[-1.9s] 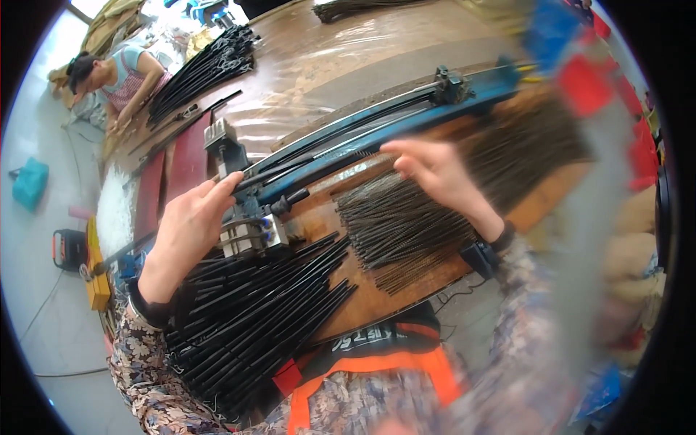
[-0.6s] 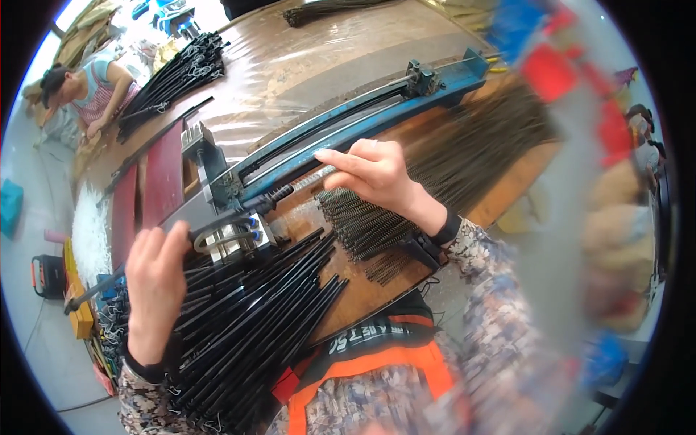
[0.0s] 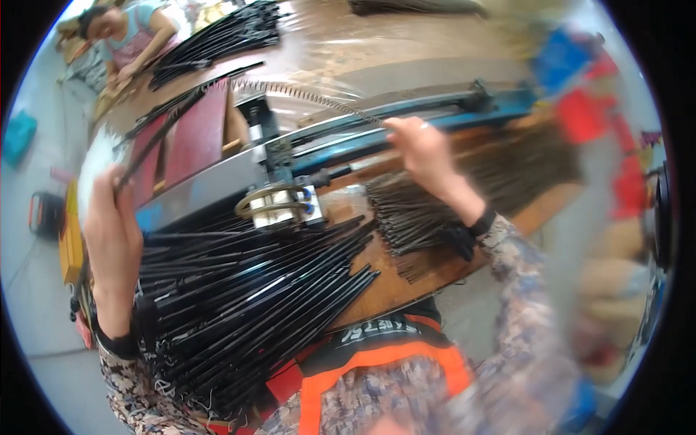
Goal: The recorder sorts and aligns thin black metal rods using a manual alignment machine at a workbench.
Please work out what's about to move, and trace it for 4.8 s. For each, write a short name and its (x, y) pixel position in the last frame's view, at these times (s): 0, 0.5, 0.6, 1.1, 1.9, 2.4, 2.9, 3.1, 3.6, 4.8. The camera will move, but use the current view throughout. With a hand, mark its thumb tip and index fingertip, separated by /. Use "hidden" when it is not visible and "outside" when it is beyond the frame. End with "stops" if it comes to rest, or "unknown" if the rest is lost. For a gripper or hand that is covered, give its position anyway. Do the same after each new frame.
black tubular shaft: (117, 190) (91, 254) (97, 253) (112, 246) (178, 172) (179, 191) (191, 182) (198, 179) (200, 164) hidden
long coil spring: (321, 100) (212, 47) (209, 50) (209, 57) hidden hidden hidden hidden hidden hidden
metal sliding carriage: (476, 98) (476, 98) (476, 98) (476, 98) (460, 101) (451, 105) (482, 102) stops
left hand: (124, 188)/(121, 167) (97, 245)/(93, 227) (104, 246)/(98, 228) (121, 234)/(116, 218) (246, 157)/(249, 147) (257, 160)/(250, 160) (249, 158)/(240, 165) (251, 158)/(245, 161) (230, 153)/(226, 154) (305, 265)/(323, 238)
right hand: (389, 133)/(386, 121) (251, 125)/(247, 124) (251, 129)/(248, 125) (252, 131)/(251, 128) (452, 99)/(449, 98) (445, 107)/(443, 104) (394, 175)/(387, 158) (384, 183)/(377, 164) (397, 221)/(394, 182) (396, 238)/(391, 225)

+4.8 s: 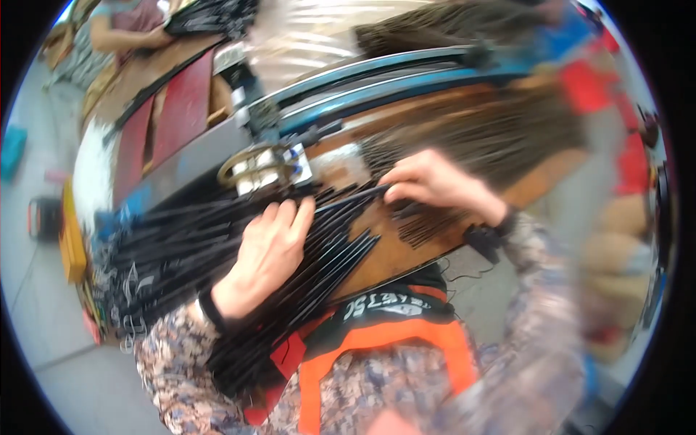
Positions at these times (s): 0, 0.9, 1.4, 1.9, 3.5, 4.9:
black tubular shaft: (261, 221) (329, 97) (391, 82) (410, 85) (210, 126) (72, 194)
long coil spring: (468, 169) (502, 139) (505, 120) (520, 131) (456, 121) (165, 0)
left hand: (291, 234)/(308, 202) (332, 132)/(364, 106) (376, 115)/(384, 108) (382, 118)/(397, 107) (235, 145)/(264, 121) (89, 169)/(83, 158)
right hand: (390, 200)/(384, 186) (437, 141)/(446, 93) (479, 107)/(486, 93) (522, 106)/(527, 107) (398, 106)/(398, 103) (298, 79)/(295, 76)

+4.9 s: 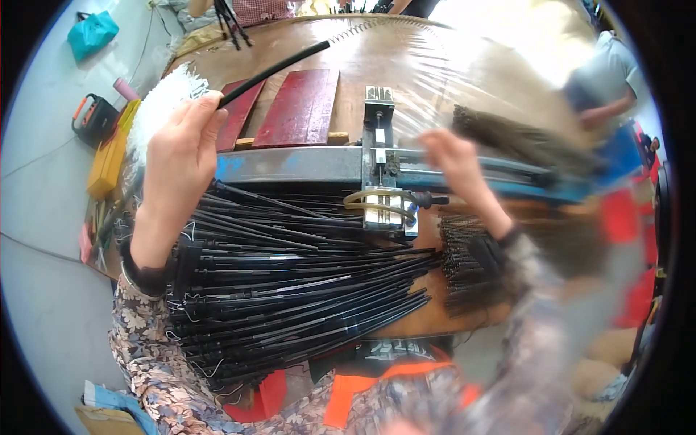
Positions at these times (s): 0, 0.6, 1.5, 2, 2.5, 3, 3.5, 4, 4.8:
black tubular shaft: (190, 125) (193, 157) (254, 151) (283, 147) (319, 150) (277, 132) (261, 86) hidden hidden
black tubular shaft: hidden hidden hidden hidden hidden hidden (267, 223) (260, 225) (355, 237)
long coil spring: (386, 22) (302, 94) hidden hidden hidden hidden hidden hidden hidden
metal sliding carriage: (547, 179) (547, 179) (527, 167) stops
left hand: (220, 115)/(219, 100) (214, 154)/(214, 137) (355, 151)/(346, 149) (348, 153)/(342, 152) (339, 157)/(337, 154) (291, 138)/(297, 127) (293, 231)/(289, 220) (295, 234)/(291, 228) (418, 256)/(419, 250)
right hand: (422, 145)/(418, 140) (355, 155)/(360, 154) (520, 165)/(520, 164) (478, 204)/(478, 191) (429, 214)/(428, 199) (444, 236)/(446, 222) (461, 235)/(466, 230) (463, 238)/(467, 244) (449, 258)/(447, 237)

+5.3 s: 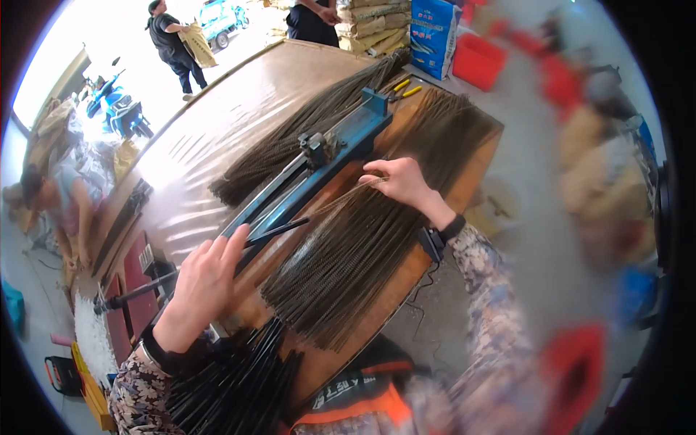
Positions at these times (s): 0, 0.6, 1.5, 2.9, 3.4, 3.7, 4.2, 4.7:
black tubular shaft: (196, 268) (221, 259) (167, 290) (101, 416) outside (168, 400) (184, 360) (180, 367)
long coil spring: (375, 179) (385, 177) (343, 218) (64, 195) hidden hidden hidden hidden
metal sliding carriage: (316, 150) (316, 150) (316, 150) (316, 150) (316, 150) (388, 138) (376, 136) (360, 158)
left hand: (234, 263)/(244, 229) (253, 260)/(263, 228) (194, 276)/(200, 257) (100, 409)/(89, 399) outside (185, 373)/(182, 359) (239, 288)/(231, 293) (228, 304)/(223, 313)
right hand: (361, 182)/(360, 161) (373, 156)/(376, 152) (307, 240)/(300, 222) (157, 266)/(161, 270) (235, 274)/(229, 271) (375, 152)/(371, 154) (367, 151)/(368, 153) (355, 194)/(340, 192)

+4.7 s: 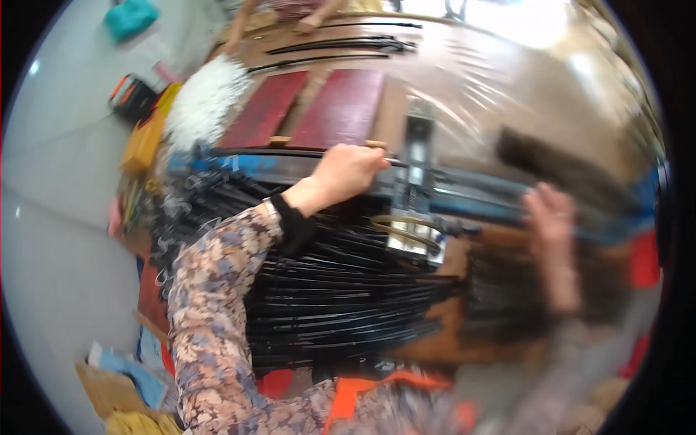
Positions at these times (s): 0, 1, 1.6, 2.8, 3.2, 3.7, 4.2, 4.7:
black tubular shaft: (304, 153) (320, 131) (290, 90) hidden hidden hidden hidden hidden
black tubular shaft: hidden hidden (299, 230) (439, 231) (448, 194) (470, 185) (359, 181) (336, 186)
long coil spring: hidden hidden hidden (578, 307) (578, 288) (580, 283) (553, 272) (547, 272)
metal sliding carriage: (546, 201) (593, 213) stops
left hand: (386, 164)/(373, 165) (364, 144)/(358, 138) (323, 245)/(319, 234) (468, 257)/(494, 251) (470, 225)/(509, 215) (491, 196)/(519, 193) (383, 198)/(439, 187) (354, 191)/(378, 180)
right hand: (534, 213)/(531, 199) (488, 269)/(498, 238) (488, 265)/(493, 250) (529, 271)/(548, 251) (540, 261)/(555, 241) (532, 272)/(560, 236) (517, 250)/(524, 242) (500, 224)/(507, 203)

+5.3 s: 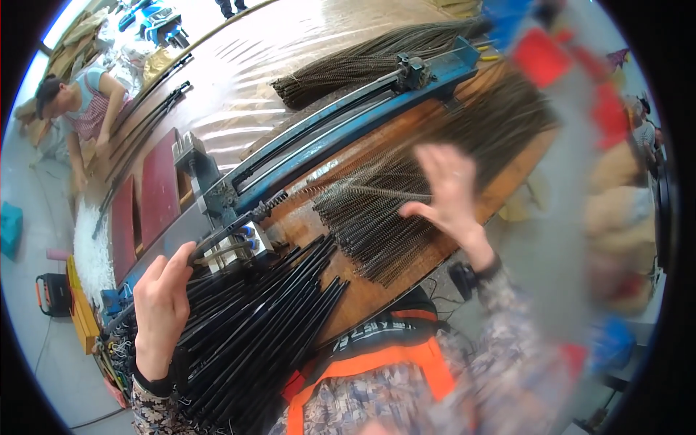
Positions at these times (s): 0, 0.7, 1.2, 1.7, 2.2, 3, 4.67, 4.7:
black tubular shaft: (179, 261) (197, 285) (185, 282) (181, 279) (91, 319) (140, 264) (171, 235) (170, 231)
long coil spring: (364, 190) (421, 195) (386, 194) (341, 209) (165, 93) hidden hidden hidden
metal sliding carriage: (411, 73) (411, 73) (411, 73) (411, 73) (411, 73) (396, 75) (254, 163) (254, 163)
black valve lever: (275, 200) (275, 200) (275, 200) (275, 200) (275, 200) (275, 200) (285, 194) (286, 190)
left hand: (182, 270)/(189, 243) (215, 280)/(228, 253) (211, 282)/(217, 256) (191, 278)/(196, 254) (93, 306)/(86, 298) (159, 253)/(158, 249) (204, 200)/(200, 203) (204, 199)/(200, 203)
right hand: (402, 208)/(419, 148) (513, 130)/(510, 121) (350, 193)/(349, 189) (295, 215)/(285, 175) (200, 182)/(200, 182) (380, 82)/(378, 81) (316, 191)/(305, 182) (313, 189)/(302, 179)

